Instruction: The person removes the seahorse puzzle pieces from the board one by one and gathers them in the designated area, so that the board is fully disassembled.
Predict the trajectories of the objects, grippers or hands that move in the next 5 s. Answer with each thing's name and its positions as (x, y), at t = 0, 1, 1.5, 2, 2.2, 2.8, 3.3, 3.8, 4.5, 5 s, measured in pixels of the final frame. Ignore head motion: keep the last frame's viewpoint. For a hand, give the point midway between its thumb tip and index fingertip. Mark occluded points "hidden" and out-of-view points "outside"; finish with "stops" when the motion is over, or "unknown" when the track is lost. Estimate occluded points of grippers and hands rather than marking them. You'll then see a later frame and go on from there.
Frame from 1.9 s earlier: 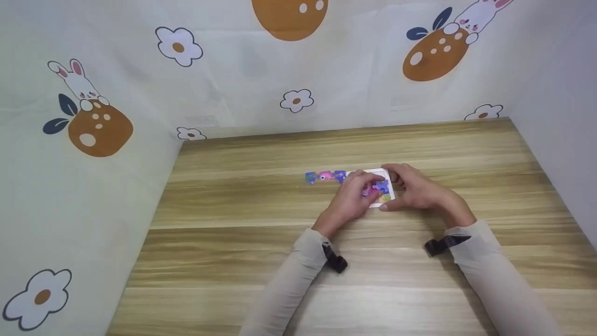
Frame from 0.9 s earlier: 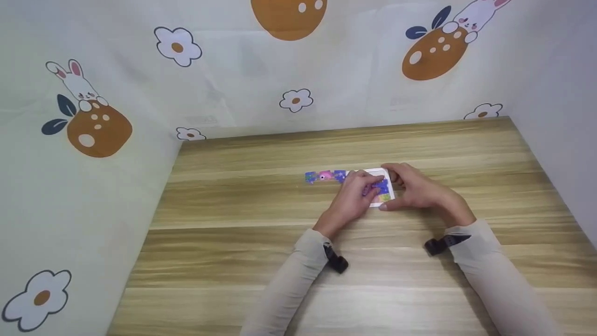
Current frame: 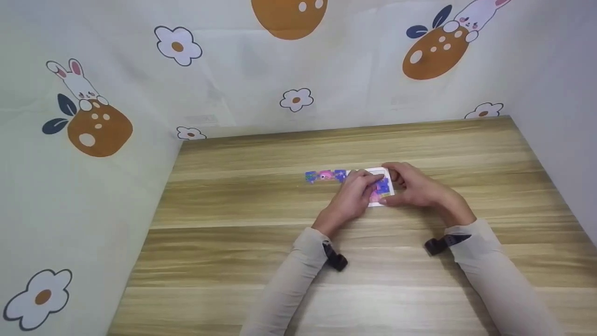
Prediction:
dark blue puzzle piece: (382, 185) (379, 180) (356, 176) (342, 181) (340, 183) (340, 186) (341, 186) (340, 186) (342, 185) hidden
left hand: (375, 184) (371, 179) (350, 177) (336, 183) (334, 184) (333, 187) (334, 188) (336, 189) (339, 188) (359, 191)

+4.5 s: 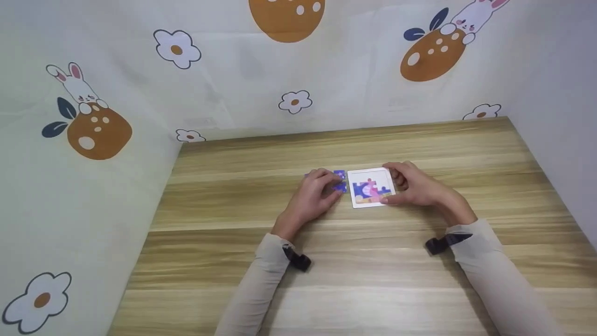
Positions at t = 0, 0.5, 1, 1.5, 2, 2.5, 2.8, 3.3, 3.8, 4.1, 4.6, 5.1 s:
pink seahorse body puzzle piece: (371, 189) (371, 189) (371, 188) (371, 187) (371, 186) (370, 185) (370, 185) (364, 182) (360, 182) (353, 182) (339, 184) (333, 184)
left hand: (338, 190) (358, 193) (368, 191) (369, 189) (369, 186) (369, 186) (368, 185) (362, 182) (356, 183) (349, 183) (336, 185) (328, 186)

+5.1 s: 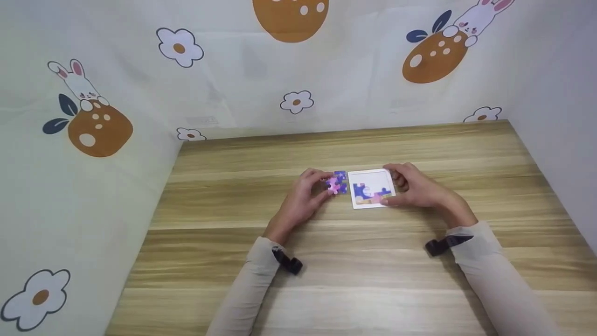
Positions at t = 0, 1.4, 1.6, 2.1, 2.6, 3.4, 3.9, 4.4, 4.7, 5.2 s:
left hand: (329, 186) (320, 189) (320, 188) (321, 189) (332, 191) (358, 192) stops

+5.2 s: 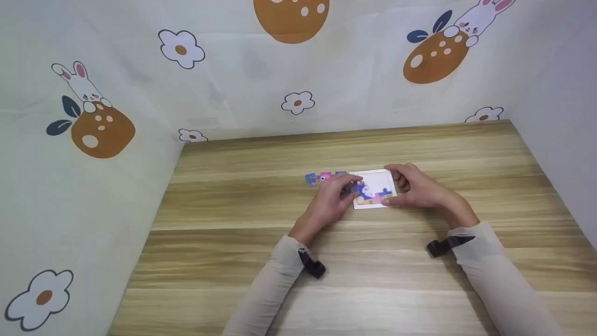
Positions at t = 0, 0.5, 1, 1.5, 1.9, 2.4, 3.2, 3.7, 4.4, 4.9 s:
blue and white puzzle piece: (359, 188) (342, 182) (324, 182) (315, 182) (311, 187) stops
left hand: (356, 189) (334, 183) (317, 185) (309, 186) (305, 190) (308, 195) (306, 194) (310, 193) (365, 203) (380, 197)

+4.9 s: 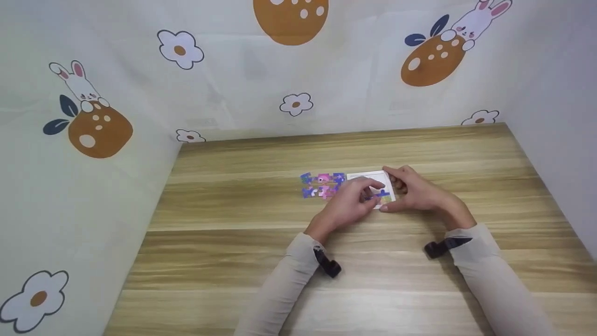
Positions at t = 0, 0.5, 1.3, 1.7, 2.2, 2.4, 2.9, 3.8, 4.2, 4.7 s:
green and blue corner puzzle piece: (384, 198) (385, 198) (384, 196) (384, 196) (380, 193) (378, 190) (364, 185) (339, 194) (341, 203) (340, 202)
left hand: (377, 199) (377, 203) (378, 197) (377, 195) (374, 191) (371, 188) (356, 183) (332, 193) (336, 201) (338, 203)

